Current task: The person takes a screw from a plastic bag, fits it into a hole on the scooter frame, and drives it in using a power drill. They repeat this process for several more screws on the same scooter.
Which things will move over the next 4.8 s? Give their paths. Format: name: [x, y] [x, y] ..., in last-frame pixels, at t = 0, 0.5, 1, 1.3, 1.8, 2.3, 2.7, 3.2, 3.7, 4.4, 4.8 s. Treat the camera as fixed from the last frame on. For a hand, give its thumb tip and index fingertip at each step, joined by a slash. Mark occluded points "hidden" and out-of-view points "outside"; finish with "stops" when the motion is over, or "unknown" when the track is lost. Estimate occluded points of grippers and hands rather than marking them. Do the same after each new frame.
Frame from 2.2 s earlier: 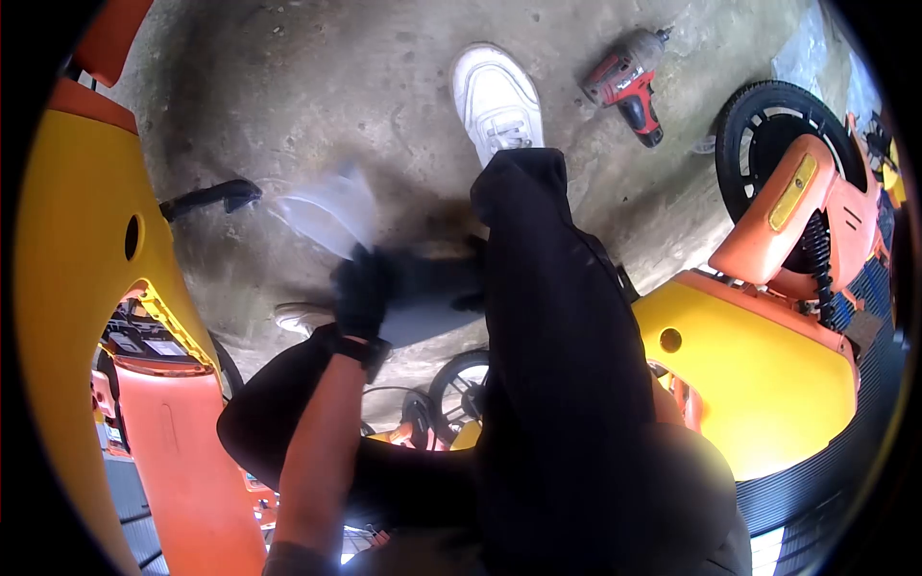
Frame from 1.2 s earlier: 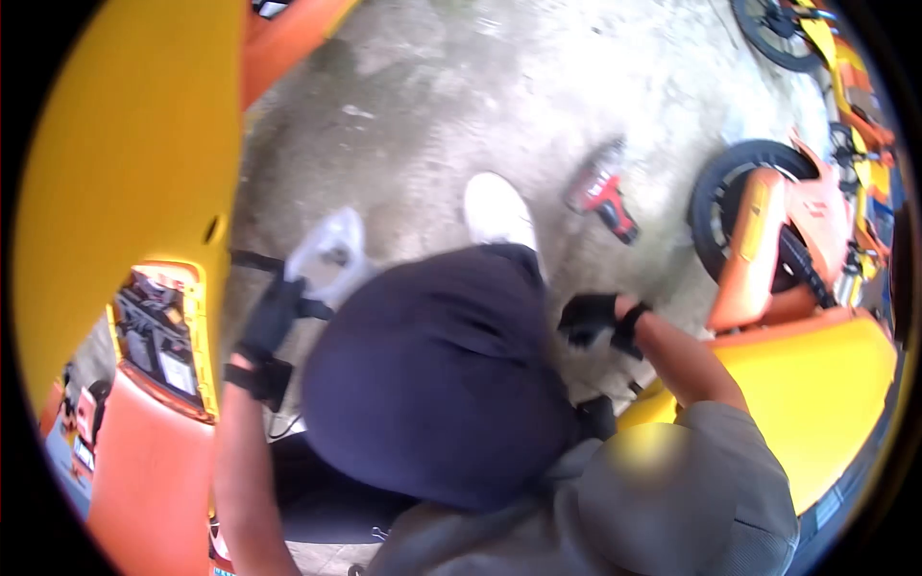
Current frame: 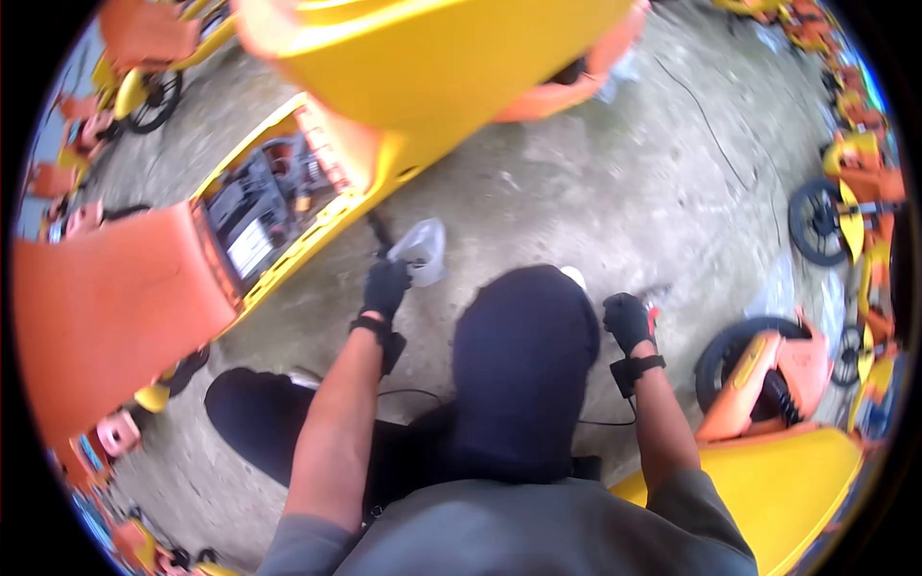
red and gray power drill: [651, 311] [651, 311] [651, 311] [651, 311] [651, 311] [639, 311] [647, 284] [630, 246] [613, 268] [602, 275] [606, 263]
clear plastic bag of screws: [421, 252] [443, 231] hidden hidden hidden [452, 238] stops
small metal screw: hidden hidden [492, 208] [497, 204] hidden hidden hidden hidden [516, 191] [509, 204] [516, 201]
left hand: [404, 259]/[406, 267] [417, 241]/[424, 255] [482, 224]/[487, 203] [491, 213]/[493, 196] [456, 201]/[466, 203] [453, 219]/[461, 227] [480, 194]/[485, 203] [505, 172]/[504, 176] [501, 173]/[504, 182] [502, 182]/[494, 205] [497, 172]/[505, 200]
right hand: [608, 305]/[605, 307] [567, 235]/[563, 225] [515, 200]/[504, 196] [511, 196]/[502, 195] [634, 282]/[649, 277] [625, 335]/[653, 320] [639, 304]/[643, 289] [623, 292]/[599, 243] [613, 314]/[578, 255] [582, 317]/[577, 278] [605, 308]/[571, 257]

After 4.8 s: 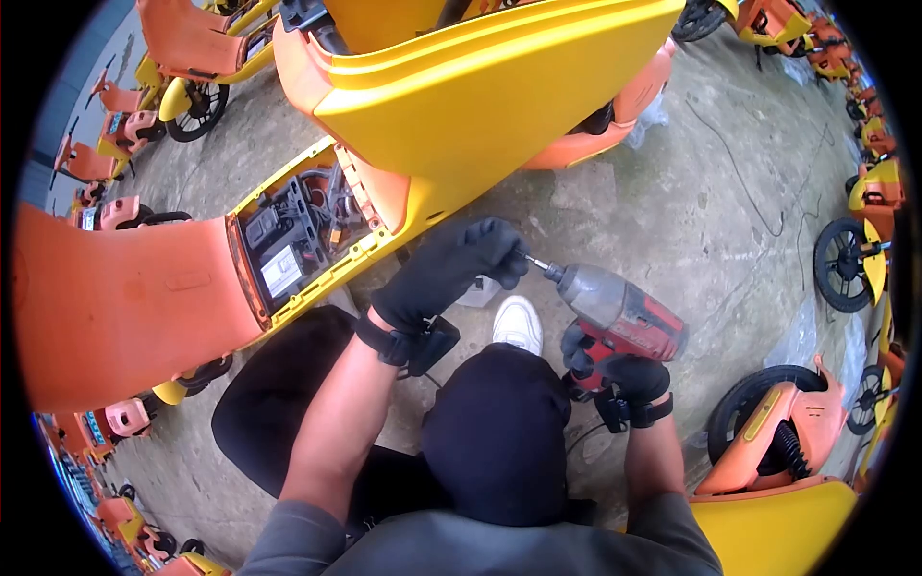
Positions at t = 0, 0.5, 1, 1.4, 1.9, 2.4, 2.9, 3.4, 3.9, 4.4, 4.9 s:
red and gray power drill: [617, 317] [751, 279] [779, 206] [768, 188] [760, 177] [766, 184] [627, 297] [489, 271] [464, 260] [442, 263] [419, 272]
small metal screw: [527, 256] [643, 175] [660, 102] [652, 91] hidden hidden hidden hidden hidden hidden hidden
left hand: [510, 229]/[519, 254] [571, 167]/[590, 59] [568, 65]/[539, 7] [568, 64]/[544, 9] [570, 65]/[549, 9] [564, 64]/[536, 6] [474, 232]/[471, 224] [465, 284]/[473, 274] [467, 276]/[472, 270] [472, 276]/[470, 270] [454, 281]/[454, 269]
right hand: [607, 362]/[582, 309] [681, 307]/[656, 257] [694, 202]/[671, 166] [687, 188]/[666, 157] [684, 178]/[665, 155] [699, 192]/[670, 155] [622, 318]/[606, 295] [522, 309]/[513, 292] [507, 298]/[511, 294] [495, 300]/[498, 294] [487, 304]/[485, 290]

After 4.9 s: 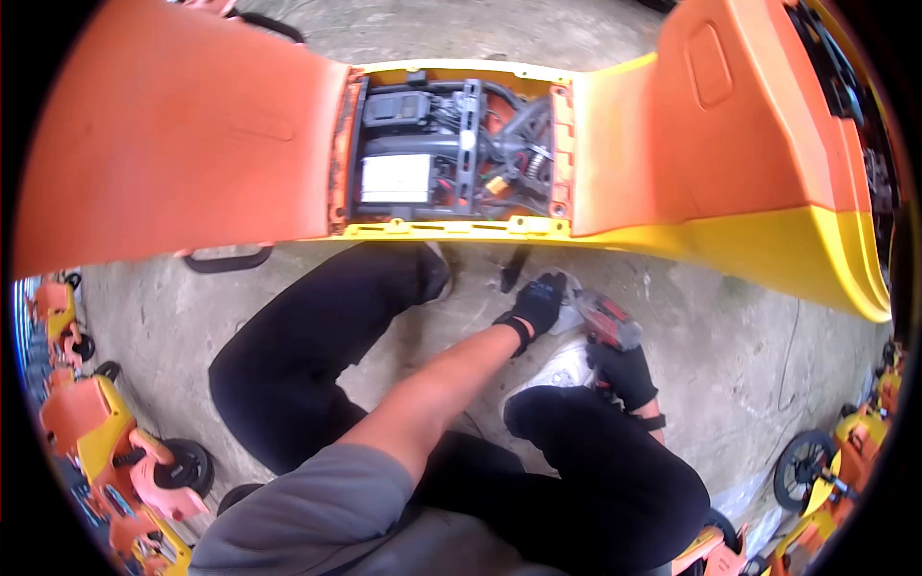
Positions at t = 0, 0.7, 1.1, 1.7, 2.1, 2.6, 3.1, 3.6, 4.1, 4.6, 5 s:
red and gray power drill: [608, 321] [666, 355] [669, 373] [672, 374] [675, 376] [677, 378] [675, 380] [699, 420] [666, 482] [572, 555] [524, 548]
small metal screw: hidden hidden [603, 298] [619, 307] [620, 310] [622, 311] [620, 313] [625, 316] [561, 353] hidden hidden
left hand: [556, 291]/[561, 279] [589, 260]/[586, 283] [607, 269]/[599, 293] [601, 264]/[613, 293] [612, 306]/[617, 303] [618, 301]/[615, 313] [616, 302]/[612, 313] [623, 300]/[617, 311] [531, 365]/[575, 321] [241, 471]/[346, 389] [180, 289]/[255, 257]
right hand: [593, 349]/[594, 330] [650, 390]/[642, 348] [651, 410]/[645, 365] [657, 404]/[647, 366] [660, 407]/[647, 367] [660, 410]/[647, 370] [654, 414]/[647, 372] [703, 440]/[715, 395] [703, 465]/[722, 425] [651, 535]/[667, 530] [615, 548]/[598, 548]

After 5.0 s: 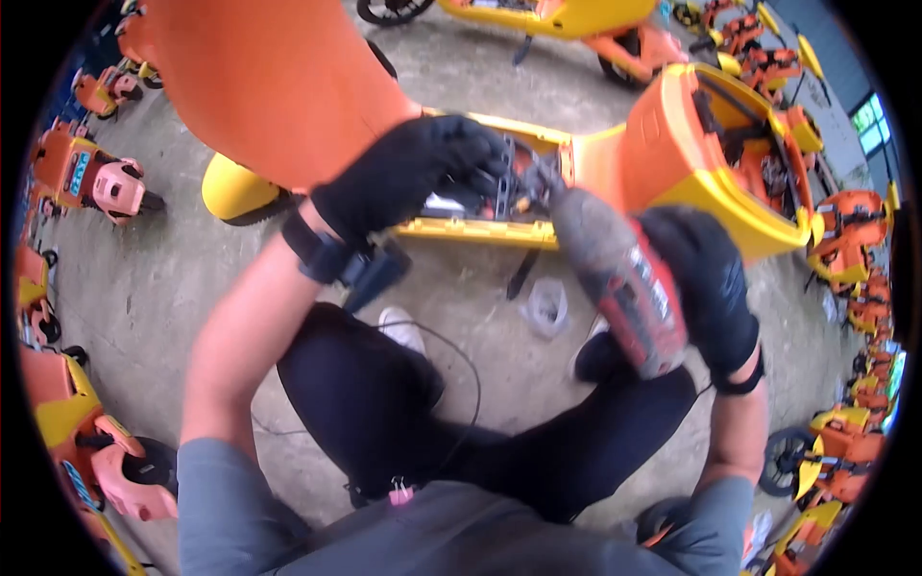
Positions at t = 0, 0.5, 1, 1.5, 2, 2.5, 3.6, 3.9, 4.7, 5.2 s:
red and gray power drill: [619, 281] [604, 191] [525, 215] [533, 213] [534, 193] [571, 179] [556, 205] [556, 207] [576, 184] [563, 175]
left hand: [491, 141]/[507, 151] [452, 294]/[454, 291] [457, 364]/[453, 367] [461, 366]/[457, 370] [465, 226]/[457, 225] [407, 112]/[417, 127] [421, 95]/[444, 112] [421, 98]/[446, 109] [427, 93]/[440, 96] [418, 84]/[426, 90]
right hand: [656, 265]/[646, 217] [558, 195]/[557, 152] [529, 254]/[522, 210] [530, 258]/[533, 205] [528, 234]/[523, 206] [535, 238]/[522, 204] [531, 248]/[527, 215] [529, 250]/[525, 215] [541, 241]/[532, 193] [539, 221]/[511, 182]

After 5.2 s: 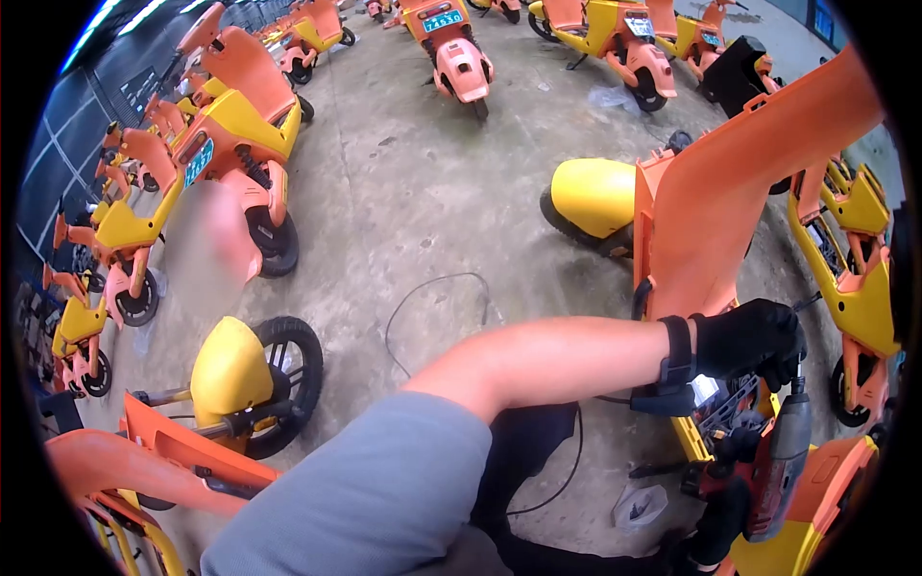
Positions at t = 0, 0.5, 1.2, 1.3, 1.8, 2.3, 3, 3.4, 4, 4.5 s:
red and gray power drill: [778, 465] [739, 466] [708, 456] [709, 456] [709, 457] [708, 456] [706, 452] [695, 441] [609, 424] [582, 385]
left hand: [795, 341]/[793, 349] [777, 355]/[777, 361] [779, 338]/[776, 360] [780, 339]/[776, 363] [777, 341]/[772, 363] [782, 344]/[777, 367] [777, 341]/[772, 360] [755, 334]/[745, 352] [643, 334]/[650, 348] [608, 315]/[613, 324]
right hand: [745, 479]/[754, 436] [752, 473]/[751, 440] [693, 464]/[737, 429] [700, 460]/[740, 430] [699, 464]/[741, 437] [697, 464]/[741, 434] [696, 462]/[740, 430] [695, 456]/[731, 422] [615, 442]/[632, 412] [583, 408]/[598, 380]

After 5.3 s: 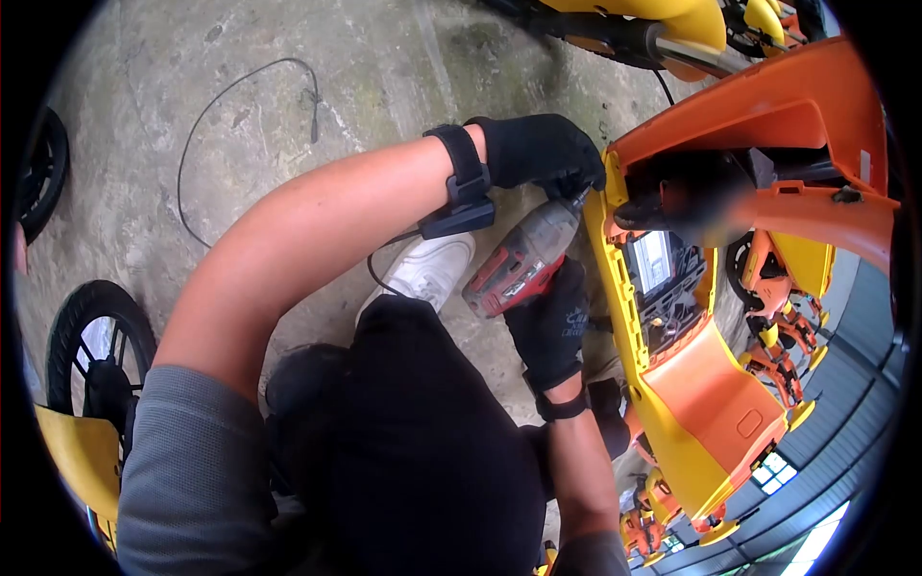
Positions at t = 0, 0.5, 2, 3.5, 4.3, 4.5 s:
red and gray power drill: [521, 259] [518, 263] [513, 288] [522, 320] [535, 327] [536, 328]
left hand: [594, 169]/[597, 182] [577, 175]/[585, 178] [561, 193]/[569, 192] [533, 231]/[552, 222] [554, 211]/[552, 224] [557, 200]/[550, 218]
right hand: [508, 289]/[549, 257] [513, 295]/[546, 258] [519, 309]/[543, 274] [521, 347]/[547, 301] [516, 364]/[553, 307] [517, 365]/[554, 307]

